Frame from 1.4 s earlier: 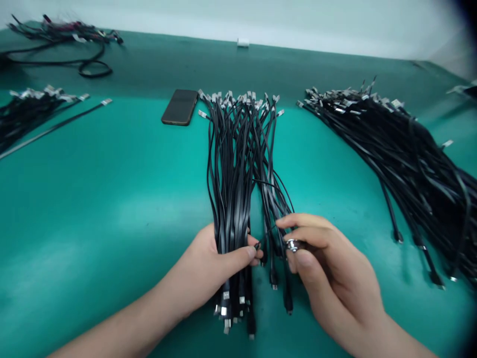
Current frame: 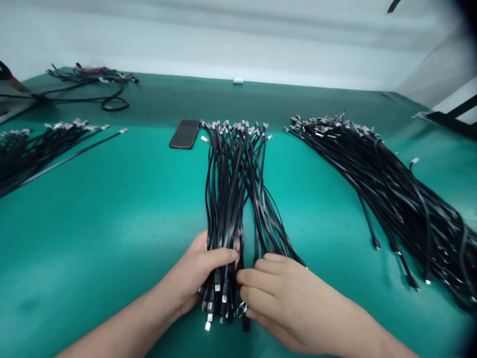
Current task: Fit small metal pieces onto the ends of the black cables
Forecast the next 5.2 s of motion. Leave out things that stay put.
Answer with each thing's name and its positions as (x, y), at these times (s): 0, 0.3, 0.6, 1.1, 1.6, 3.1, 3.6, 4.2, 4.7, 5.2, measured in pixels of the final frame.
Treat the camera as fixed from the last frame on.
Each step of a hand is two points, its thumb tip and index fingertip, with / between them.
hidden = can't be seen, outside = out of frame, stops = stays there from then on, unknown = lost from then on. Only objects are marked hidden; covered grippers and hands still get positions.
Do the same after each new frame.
small metal clipper: (242, 309) (243, 291) (257, 287) (259, 247) (268, 234) (255, 261) (253, 267) (249, 273) (264, 260) (258, 242)
single flat black cable: hidden (243, 221) (246, 220) (262, 206) (254, 204) hidden hidden hidden hidden hidden
single flat black cable: hidden hidden hidden hidden hidden hidden (248, 220) (248, 218) (275, 190) (278, 175)
left hand: (240, 253)/(239, 240) (241, 251)/(239, 235) (249, 251)/(239, 245) (251, 257)/(244, 246) (253, 257)/(243, 248) (243, 241)/(245, 239) (253, 260)/(243, 246) (249, 241)/(238, 240) (249, 241)/(242, 240) (255, 260)/(243, 243)
right hand: (246, 310)/(248, 310) (246, 293)/(250, 296) (259, 282)/(256, 294) (262, 246)/(256, 254) (267, 236)/(261, 240) (257, 256)/(249, 264) (255, 264)/(250, 274) (252, 269)/(244, 275) (265, 257)/(255, 265) (259, 240)/(255, 243)

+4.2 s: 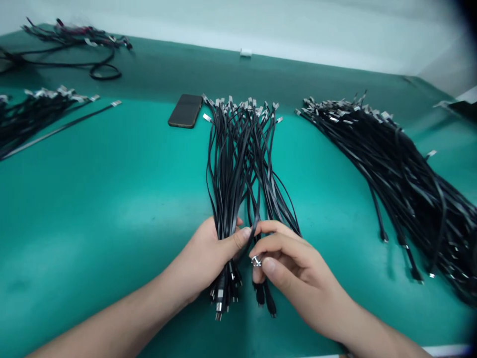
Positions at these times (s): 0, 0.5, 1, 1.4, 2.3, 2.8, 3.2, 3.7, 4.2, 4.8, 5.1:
small metal clipper: (258, 262) (276, 249) (267, 230) (275, 228) (265, 238) (265, 239) (266, 239) (275, 228) (278, 232) (265, 240) (264, 240)
single flat black cable: (257, 204) (292, 174) (295, 157) (256, 152) (275, 148) (280, 150) (281, 151) (288, 159) (278, 153) (282, 150) (281, 149)
left hand: (257, 228)/(243, 226) (256, 228)/(248, 226) (262, 248)/(249, 230) (261, 247)/(246, 230) (257, 248)/(246, 229) (256, 248)/(246, 232) (255, 248)/(245, 232) (261, 247)/(252, 233) (262, 251)/(248, 233) (261, 251)/(247, 239) (260, 249)/(247, 234)
right hand: (261, 258)/(252, 263) (278, 246)/(265, 254) (269, 228)/(264, 231) (271, 229)/(269, 233) (263, 238)/(261, 248) (263, 238)/(262, 251) (262, 237)/(264, 252) (278, 224)/(268, 231) (276, 229)/(275, 241) (263, 240)/(263, 254) (262, 241)/(263, 255)

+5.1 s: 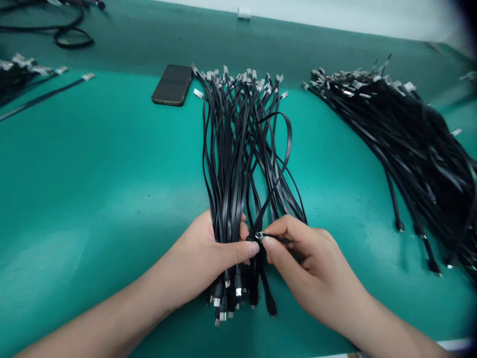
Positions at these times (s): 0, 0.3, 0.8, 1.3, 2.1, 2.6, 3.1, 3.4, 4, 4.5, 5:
small metal clipper: (266, 237) (266, 238) (283, 219) (278, 255) (261, 252) (262, 250) (255, 274) (253, 283) (280, 225) (287, 218) (272, 235)
single flat black cable: hidden hidden hidden hidden hidden hidden (249, 196) (249, 198) (287, 166) (292, 162) (286, 156)
left hand: (262, 247)/(247, 230) (261, 246)/(244, 238) (263, 246)/(245, 233) (258, 232)/(254, 220) (257, 238)/(254, 227) (247, 232)/(247, 215) (256, 246)/(246, 229) (262, 247)/(240, 225) (258, 248)/(247, 230) (264, 251)/(252, 234) (259, 248)/(246, 234)
right hand: (264, 238)/(265, 253) (265, 238)/(265, 253) (286, 220)/(282, 232) (287, 257)/(274, 256) (264, 245)/(260, 258) (263, 243)/(258, 257) (256, 268)/(256, 281) (251, 277)/(255, 288) (285, 221)/(274, 225) (290, 215)/(278, 217) (269, 238)/(270, 248)

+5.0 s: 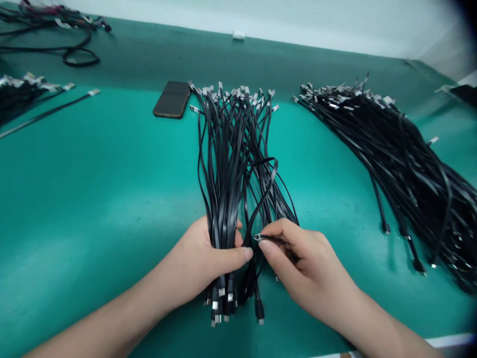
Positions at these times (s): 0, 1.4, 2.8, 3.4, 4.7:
small metal clipper: (265, 238) (260, 247) (258, 243) (259, 234) (259, 244)
left hand: (253, 250)/(241, 237) (254, 260)/(244, 234) (255, 252)/(240, 240) (252, 247)/(241, 235) (251, 253)/(241, 241)
right hand: (262, 240)/(263, 250) (258, 247)/(260, 260) (253, 242)/(254, 255) (259, 234)/(260, 249) (261, 243)/(253, 243)

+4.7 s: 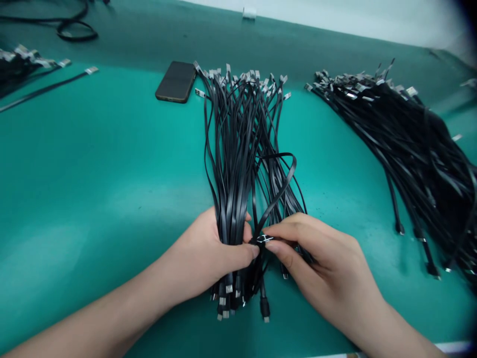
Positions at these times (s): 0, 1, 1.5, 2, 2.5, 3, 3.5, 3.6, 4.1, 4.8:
bundle of black cables: (233, 187) (228, 175) (232, 171) (237, 167) (237, 185) (236, 182) (235, 176) (233, 174) (234, 177) (233, 183)
small metal clipper: (268, 240) (355, 186) (328, 182) (328, 182) (363, 171) (282, 258) (250, 282) (246, 273) (253, 290) (267, 255)
left hand: (259, 249)/(248, 236) (263, 227)/(244, 223) unknown
right hand: (270, 239)/(262, 239) (363, 158)/(337, 173) (327, 170)/(323, 166) (325, 175)/(322, 168) (351, 175)/(338, 150) (288, 275)/(269, 272) (261, 301)/(255, 298) (259, 296)/(251, 291) (259, 294)/(249, 307) (261, 258)/(254, 275)

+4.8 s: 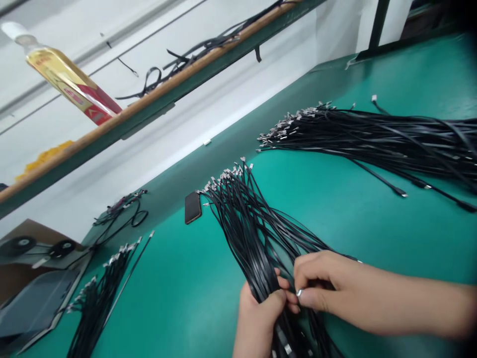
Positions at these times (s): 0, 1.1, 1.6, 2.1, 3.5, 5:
small metal clipper: (300, 292) (300, 254) (294, 253) (300, 268) (301, 274) (297, 273)
left hand: (291, 285)/(281, 277) (294, 285)/(283, 279) (291, 285)/(284, 282) (289, 281)/(283, 279) (291, 283)/(286, 282) (284, 279)/(286, 273)
right hand: (297, 297)/(302, 316) (286, 260)/(295, 257) (290, 257)/(301, 271) (296, 265)/(303, 283) (300, 281)/(309, 289) (299, 276)/(292, 277)

